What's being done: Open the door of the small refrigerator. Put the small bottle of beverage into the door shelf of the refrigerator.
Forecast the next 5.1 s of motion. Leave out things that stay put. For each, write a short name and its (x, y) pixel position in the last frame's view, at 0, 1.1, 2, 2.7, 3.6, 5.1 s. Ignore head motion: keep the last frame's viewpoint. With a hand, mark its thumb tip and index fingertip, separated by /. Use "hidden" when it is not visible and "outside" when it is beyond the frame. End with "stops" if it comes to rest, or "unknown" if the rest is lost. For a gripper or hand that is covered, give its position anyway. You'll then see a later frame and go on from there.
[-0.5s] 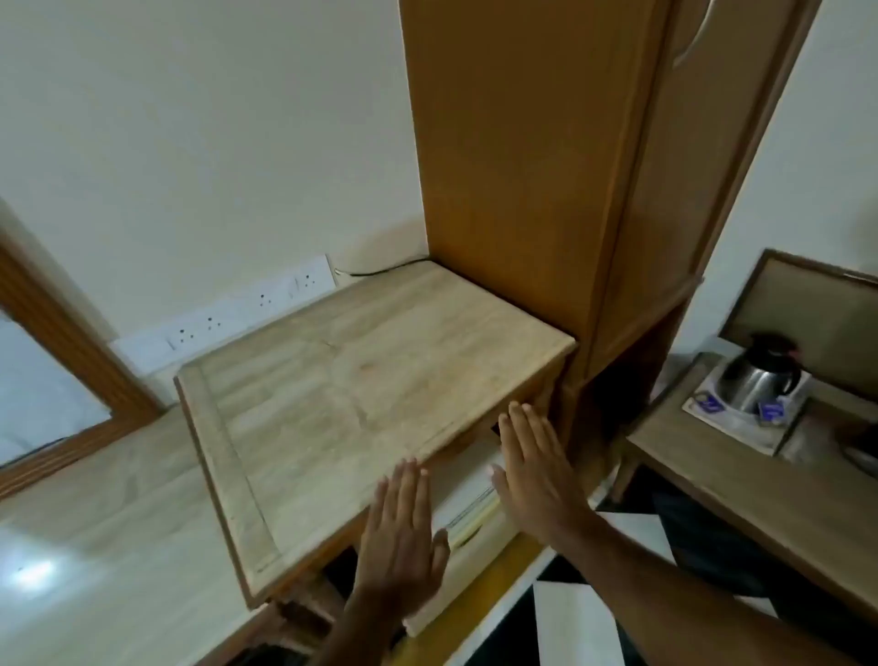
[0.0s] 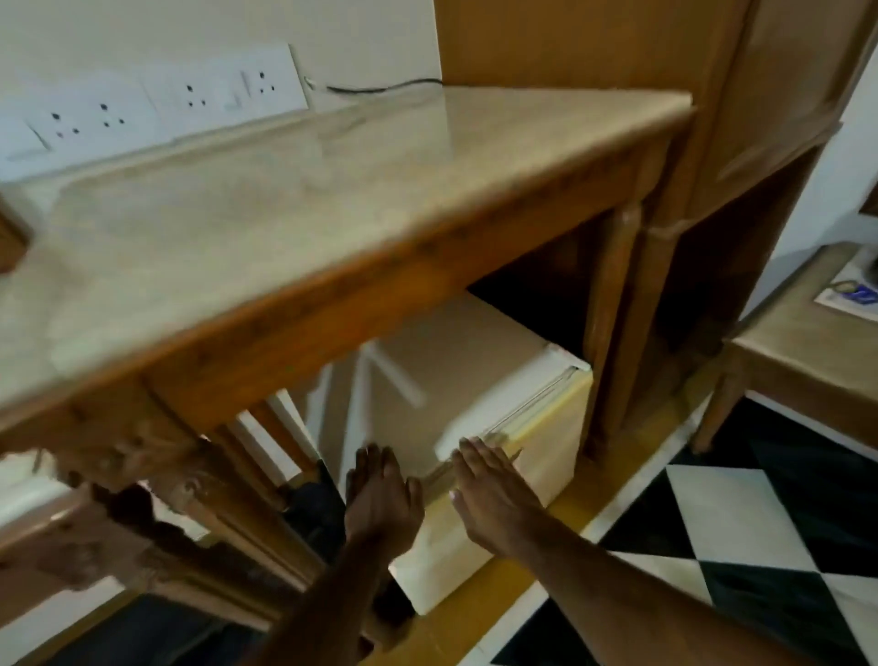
small refrigerator door: (505, 488) (692, 592) (672, 558) stops
small clear bottle with pink cap: hidden (597, 566) (608, 525) (578, 497) stops
small clear bottle with pink cap: hidden (440, 454) (440, 454) (440, 454) (609, 547) (610, 538)
small clear bottle with pink cap: hidden (423, 473) (423, 473) (423, 473) (423, 473) (639, 619)
left hand: (412, 470)/(379, 442) (435, 442)/(390, 421) (441, 439)/(392, 418) stops
right hand: (452, 485)/(457, 443) (625, 497)/(667, 466) (633, 538)/(640, 547) (480, 468)/(493, 463) (597, 523)/(609, 528) (640, 621)/(660, 635)

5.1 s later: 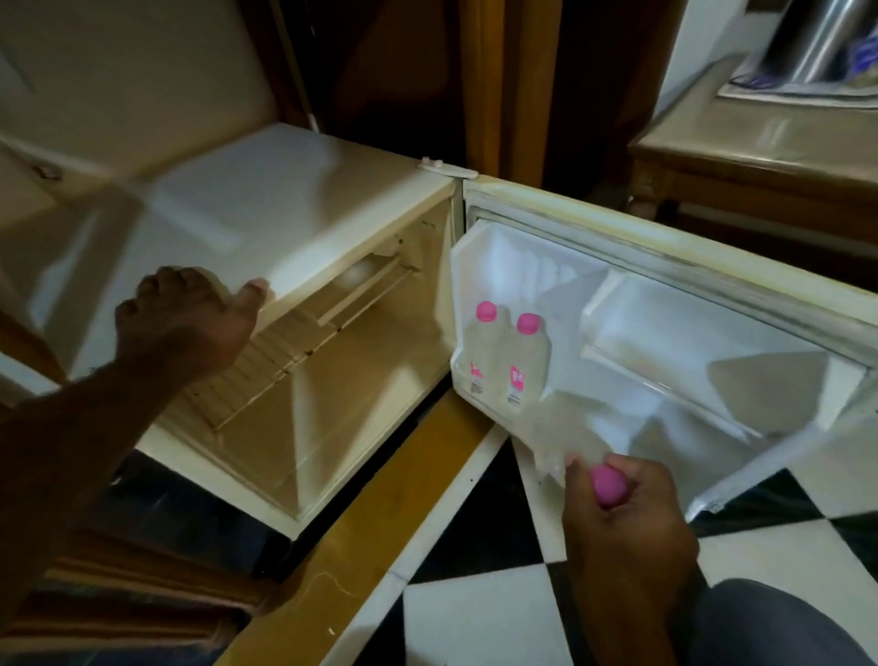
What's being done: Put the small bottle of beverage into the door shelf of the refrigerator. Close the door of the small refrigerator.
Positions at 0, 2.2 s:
small refrigerator door: (652, 350) (347, 356)
left hand: (269, 281)/(186, 277) (251, 217)/(210, 192)
right hand: (575, 457)/(603, 467) (415, 226)/(409, 238)

